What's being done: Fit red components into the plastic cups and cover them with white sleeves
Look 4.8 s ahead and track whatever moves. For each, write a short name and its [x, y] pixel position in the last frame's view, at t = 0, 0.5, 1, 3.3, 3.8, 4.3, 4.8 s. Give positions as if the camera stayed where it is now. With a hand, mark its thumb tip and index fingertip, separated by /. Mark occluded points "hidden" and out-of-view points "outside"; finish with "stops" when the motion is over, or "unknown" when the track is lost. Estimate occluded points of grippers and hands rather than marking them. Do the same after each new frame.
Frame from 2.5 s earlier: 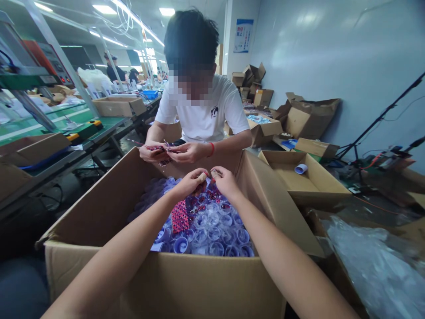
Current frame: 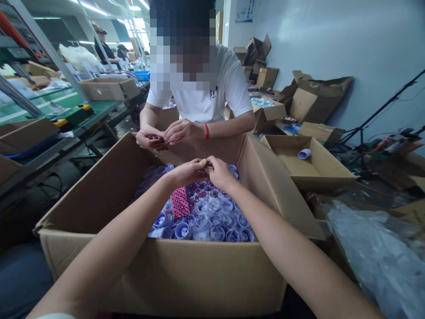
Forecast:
red circuit board panel with wires: [179, 203] [179, 203] [179, 203] [201, 189] [205, 150] [192, 144] [198, 149]
thin beige panel edge strip: hidden hidden hidden [197, 178] [214, 137] [205, 140] [211, 143]
left hand: [209, 162]/[208, 165] [209, 163]/[204, 173] [208, 165]/[201, 171] [203, 173]/[206, 180] [212, 179]/[217, 159] [197, 141]/[199, 139] [213, 156]/[214, 148]
right hand: [208, 168]/[203, 165] [207, 167]/[204, 172] [209, 165]/[207, 174] [206, 180]/[208, 181] [215, 148]/[213, 153] [209, 154]/[209, 160] [211, 159]/[217, 162]

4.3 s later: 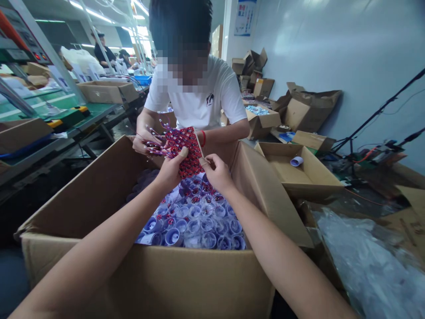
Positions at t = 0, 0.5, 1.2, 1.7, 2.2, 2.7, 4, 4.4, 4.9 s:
red circuit board panel with wires: [184, 151] [190, 156] [197, 159] [195, 158] [202, 162] [197, 158] [201, 178] [198, 174] [189, 162]
thin beige panel edge strip: [199, 146] [204, 150] [210, 152] [208, 152] [216, 154] [215, 152] outside hidden hidden
left hand: [190, 147]/[192, 146] [204, 162]/[206, 154] [207, 168]/[205, 165] [208, 167]/[205, 163] [212, 172]/[208, 166] [206, 167]/[203, 162] [205, 185]/[205, 177] [208, 181]/[207, 175] [195, 156]/[198, 158]
right hand: [201, 160]/[202, 165] [204, 165]/[210, 168] [203, 163]/[208, 165] [204, 162]/[207, 163] [209, 158]/[210, 158] [210, 156]/[211, 155] outside [276, 180]/[273, 175] [193, 162]/[190, 163]

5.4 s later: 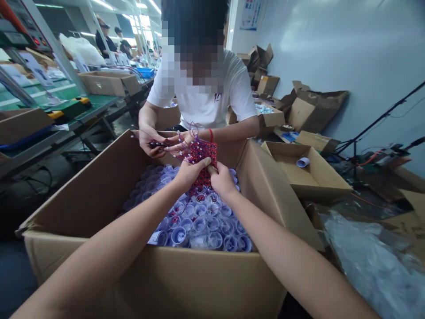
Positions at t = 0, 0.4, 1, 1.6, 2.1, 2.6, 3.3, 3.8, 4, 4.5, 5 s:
red circuit board panel with wires: [203, 160] [206, 155] [204, 163] [205, 155] [205, 162] [201, 168] [210, 170] [210, 170] [207, 166] [207, 170] [204, 170]
left hand: [212, 159]/[209, 157] [213, 158]/[209, 158] [212, 154]/[211, 157] [208, 147]/[210, 148] [216, 162]/[213, 158] [213, 161]/[207, 159] [223, 172]/[218, 165] [223, 181]/[219, 170] [212, 180]/[211, 172] [204, 185]/[205, 178] [209, 181]/[207, 175]
right hand: [205, 164]/[202, 163] [208, 166]/[205, 166] [195, 168]/[194, 161] [197, 164]/[195, 164] [199, 167]/[195, 164] [206, 166]/[213, 164] [219, 151]/[217, 153] [220, 149]/[219, 156] [216, 156]/[217, 163] [214, 165]/[211, 168] [218, 161]/[214, 158]

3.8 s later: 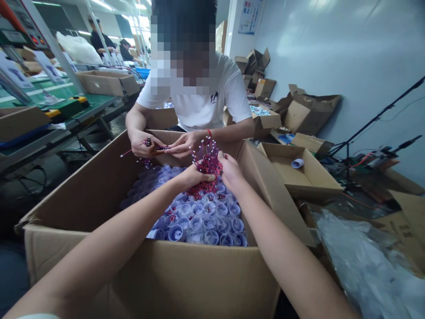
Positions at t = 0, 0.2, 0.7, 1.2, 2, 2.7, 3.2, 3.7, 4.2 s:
red circuit board panel with wires: [207, 169] [204, 166] [204, 170] [201, 170] [195, 169] [196, 165] [194, 161] [196, 165] [199, 170]
left hand: [219, 180]/[215, 169] [209, 179]/[207, 172] [201, 184]/[202, 177] [205, 180]/[204, 175] [206, 167]/[203, 165] [210, 164]/[205, 160] [205, 162]/[200, 155] [210, 162]/[203, 157] [209, 168]/[206, 165]
right hand: [217, 149]/[216, 156] [213, 156]/[214, 163] [211, 165]/[208, 168] [214, 161]/[211, 158] [210, 162]/[209, 168] [207, 162]/[205, 165] [206, 161]/[203, 167] [209, 160]/[206, 165] [207, 164]/[205, 164]

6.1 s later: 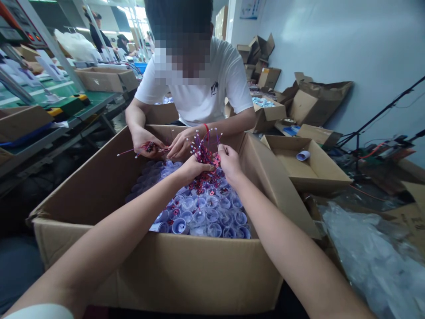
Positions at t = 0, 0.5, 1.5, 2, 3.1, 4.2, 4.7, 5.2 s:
red circuit board panel with wires: [206, 162] [206, 163] [205, 158] [200, 157] [198, 167] [205, 163] [207, 167] [210, 165]
left hand: [219, 169]/[215, 161] [216, 170]/[216, 159] [217, 165]/[215, 156] [211, 166]/[207, 156] [211, 166]/[207, 161] [217, 161]/[213, 159] [220, 172]/[216, 164] [223, 167]/[218, 159]
right hand: [220, 145]/[216, 148] [218, 146]/[216, 146] [217, 149]/[212, 145] [211, 151]/[209, 152] [210, 150]/[207, 148] [216, 147]/[214, 149] [216, 148]/[214, 148] [220, 148]/[219, 146]

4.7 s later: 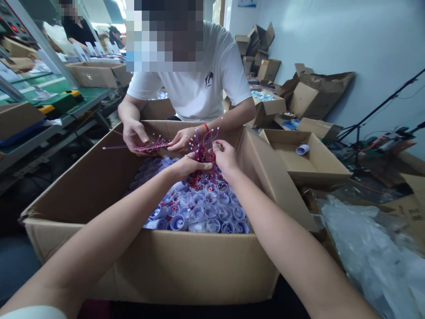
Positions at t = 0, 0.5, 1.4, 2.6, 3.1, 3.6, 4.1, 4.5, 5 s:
red circuit board panel with wires: [204, 163] [207, 161] [203, 159] [194, 155] [199, 163] [202, 161] stops
left hand: [216, 168]/[213, 160] [220, 163]/[215, 154] [216, 161]/[210, 158] [204, 162]/[201, 158] [207, 170]/[207, 166] [214, 168]/[212, 164] [214, 173]/[209, 170] [219, 169]/[211, 168] [216, 172]/[211, 167]
right hand: [213, 144]/[211, 143] [217, 143]/[216, 142] [212, 149]/[212, 145] [206, 151]/[203, 148] [200, 151]/[198, 153] [205, 150]/[204, 153] [207, 151]/[206, 149] [214, 147]/[208, 142] [212, 151]/[207, 147]

